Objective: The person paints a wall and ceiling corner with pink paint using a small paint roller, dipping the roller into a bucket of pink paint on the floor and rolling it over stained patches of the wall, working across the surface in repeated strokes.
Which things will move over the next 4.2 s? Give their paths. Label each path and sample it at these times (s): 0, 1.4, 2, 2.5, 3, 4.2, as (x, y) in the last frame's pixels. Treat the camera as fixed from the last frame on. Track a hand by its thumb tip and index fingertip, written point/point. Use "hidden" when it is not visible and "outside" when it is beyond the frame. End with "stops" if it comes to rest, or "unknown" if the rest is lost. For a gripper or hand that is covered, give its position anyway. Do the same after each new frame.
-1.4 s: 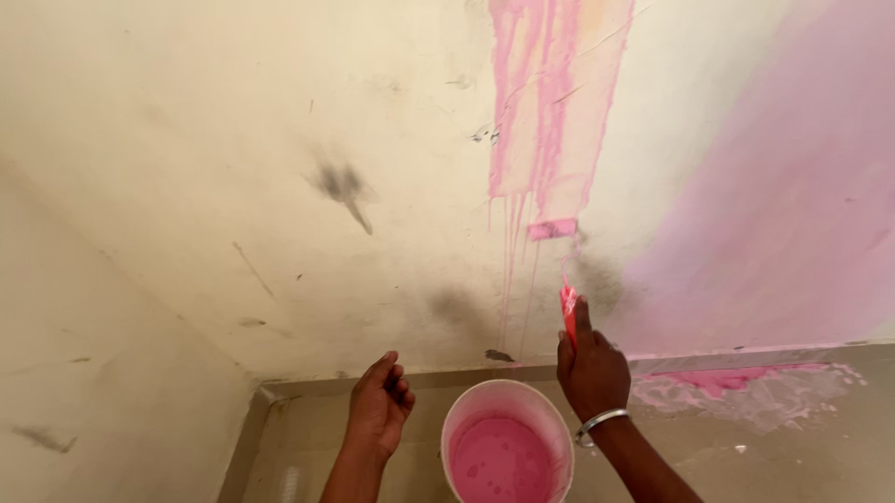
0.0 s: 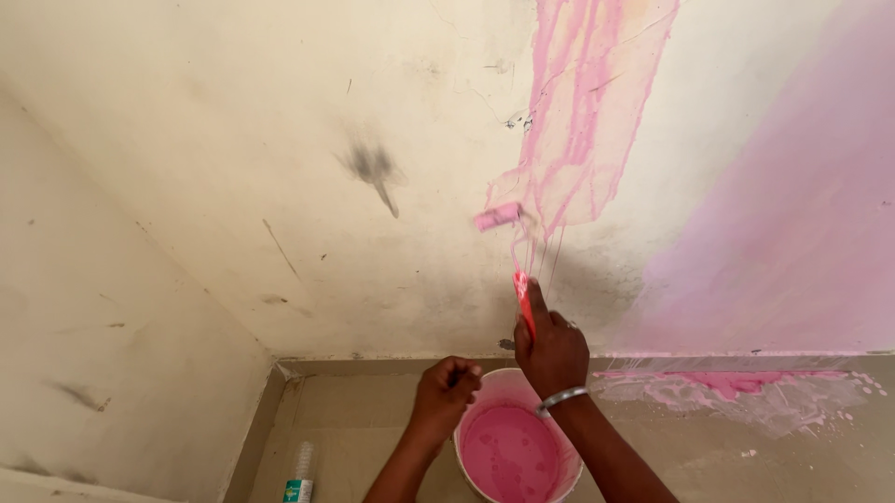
small paint roller with red handle: (520, 278) (584, 164) (579, 216) (573, 195) (573, 160) (648, 6)
left hand: (477, 372)/(478, 375) (486, 342)/(491, 350) (481, 342)/(486, 350) (481, 341)/(485, 350) (483, 339)/(488, 347) (477, 336)/(480, 343)
right hand: (522, 320)/(533, 279) (573, 208)/(599, 168) (573, 259)/(598, 221) (569, 244)/(590, 205) (576, 212)/(593, 170) (634, 80)/(672, 23)

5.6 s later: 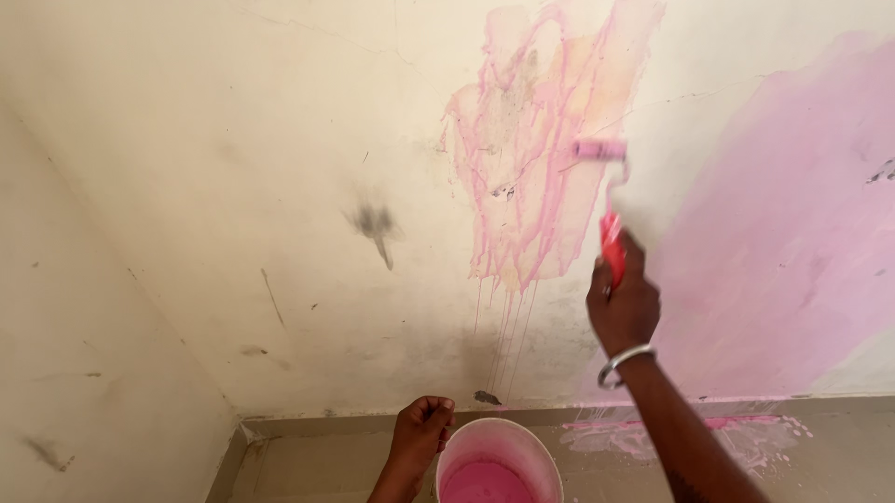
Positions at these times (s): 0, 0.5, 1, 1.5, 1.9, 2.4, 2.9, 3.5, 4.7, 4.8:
small paint roller with red handle: (610, 221) (604, 253) (566, 320) (582, 241) (608, 116) (548, 329) (566, 249) (574, 189) (571, 108) (560, 152)
left hand: (448, 402)/(452, 412) (450, 408)/(453, 415) (436, 423)/(438, 434) (440, 420)/(442, 428) (442, 416)/(444, 426) (441, 412)/(443, 420) (452, 406)/(456, 415) (465, 406)/(467, 415) (472, 402)/(474, 411) (472, 400)/(474, 410)
right hand: (602, 257)/(627, 227) (597, 290)/(621, 259) (561, 360)/(579, 332) (575, 282)/(596, 250) (598, 167)/(629, 125) (544, 367)/(562, 336) (562, 289)/(580, 254) (565, 233)/(593, 198) (559, 164)/(591, 124) (551, 201)/(579, 162)

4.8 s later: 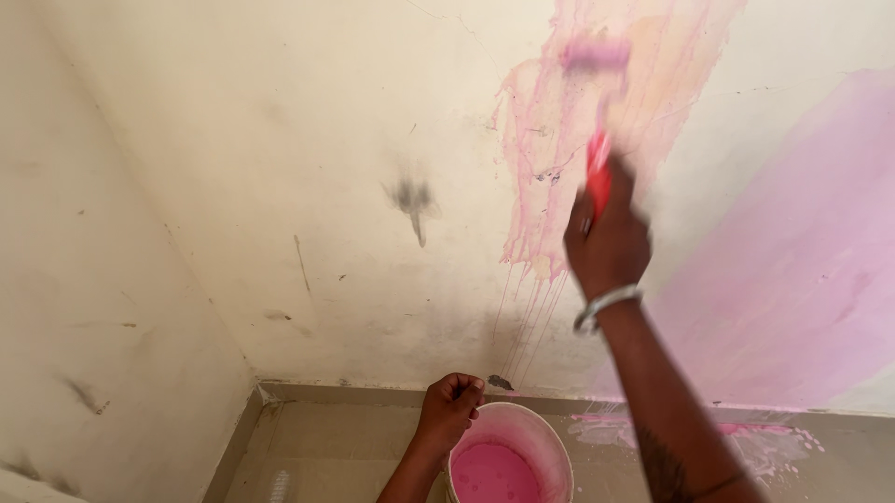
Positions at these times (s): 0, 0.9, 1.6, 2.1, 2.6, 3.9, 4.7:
small paint roller with red handle: (600, 140) (576, 150) (533, 287) (542, 213) (551, 142) (582, 97) (552, 310)
right hand: (584, 189)/(618, 151) (562, 198)/(593, 159) (526, 325)/(546, 297) (532, 254)/(557, 224) (539, 195)/(570, 155) (578, 157)/(605, 107) (551, 349)/(564, 315)

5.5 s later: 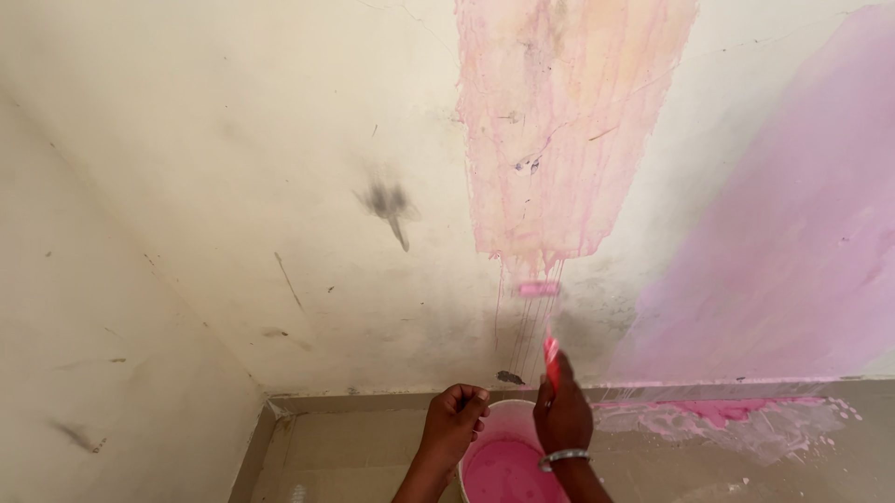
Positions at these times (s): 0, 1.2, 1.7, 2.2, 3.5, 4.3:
small paint roller with red handle: (551, 344) (587, 291) (575, 326) (575, 346) (567, 352) (561, 325)
left hand: (486, 393)/(487, 401) (477, 404)/(478, 412) (486, 406)/(488, 415) (476, 407)/(479, 416) stops
right hand: (545, 375)/(563, 347) (576, 331)/(600, 302) (568, 358)/(593, 331) (567, 377)/(586, 352) (560, 383)/(579, 360) (550, 357)/(575, 329)

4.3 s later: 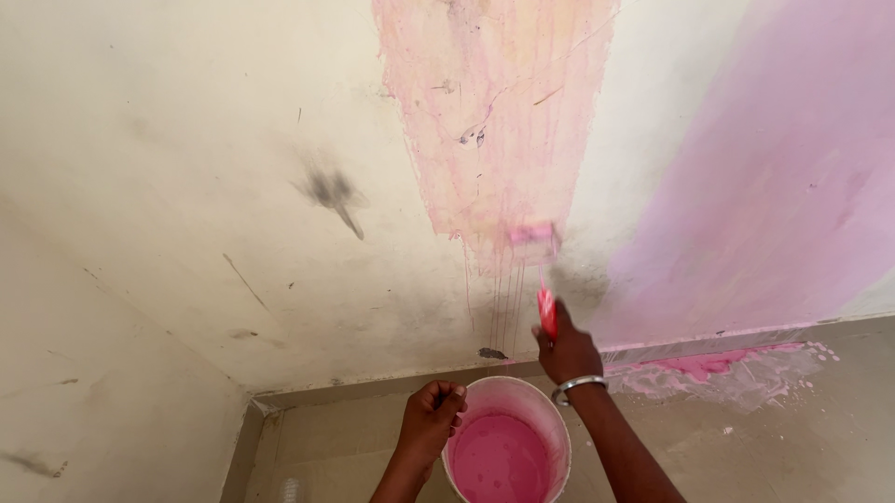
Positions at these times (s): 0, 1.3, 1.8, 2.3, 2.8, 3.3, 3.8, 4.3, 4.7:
small paint roller with red handle: (545, 295) (508, 309) (501, 327) (498, 301) (493, 281) (533, 268) (648, 50) (612, 234) (626, 114)
left hand: (461, 388)/(464, 396) (418, 367)/(423, 362) (377, 360)/(381, 368) (405, 361)/(409, 367) (414, 359)/(419, 365) (422, 351)/(427, 359) (441, 344)/(446, 348) stops
right hand: (537, 328)/(559, 297) (499, 345)/(522, 309) (493, 356)/(508, 322) (488, 335)/(506, 335) (491, 321)/(513, 320) (536, 304)/(551, 303) (649, 114)/(668, 81) (614, 266)/(632, 233) (623, 173)/(650, 129)

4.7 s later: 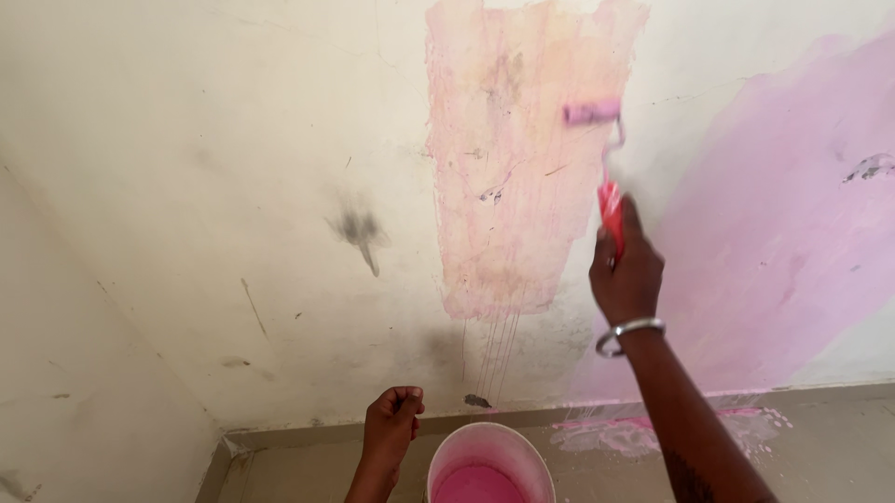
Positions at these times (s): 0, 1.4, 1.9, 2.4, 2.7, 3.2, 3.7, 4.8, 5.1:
small paint roller with red handle: (608, 189) (541, 327) (533, 363) (531, 327) (534, 371) (526, 361) (518, 352) (482, 346) (485, 354)
right hand: (605, 239)/(628, 204) (536, 364)/(556, 331) (530, 397)/(542, 364) (526, 362)/(542, 334) (530, 401)/(545, 386) (524, 393)/(538, 369) (518, 388)/(536, 353) (497, 388)/(495, 342) (490, 391)/(498, 347)

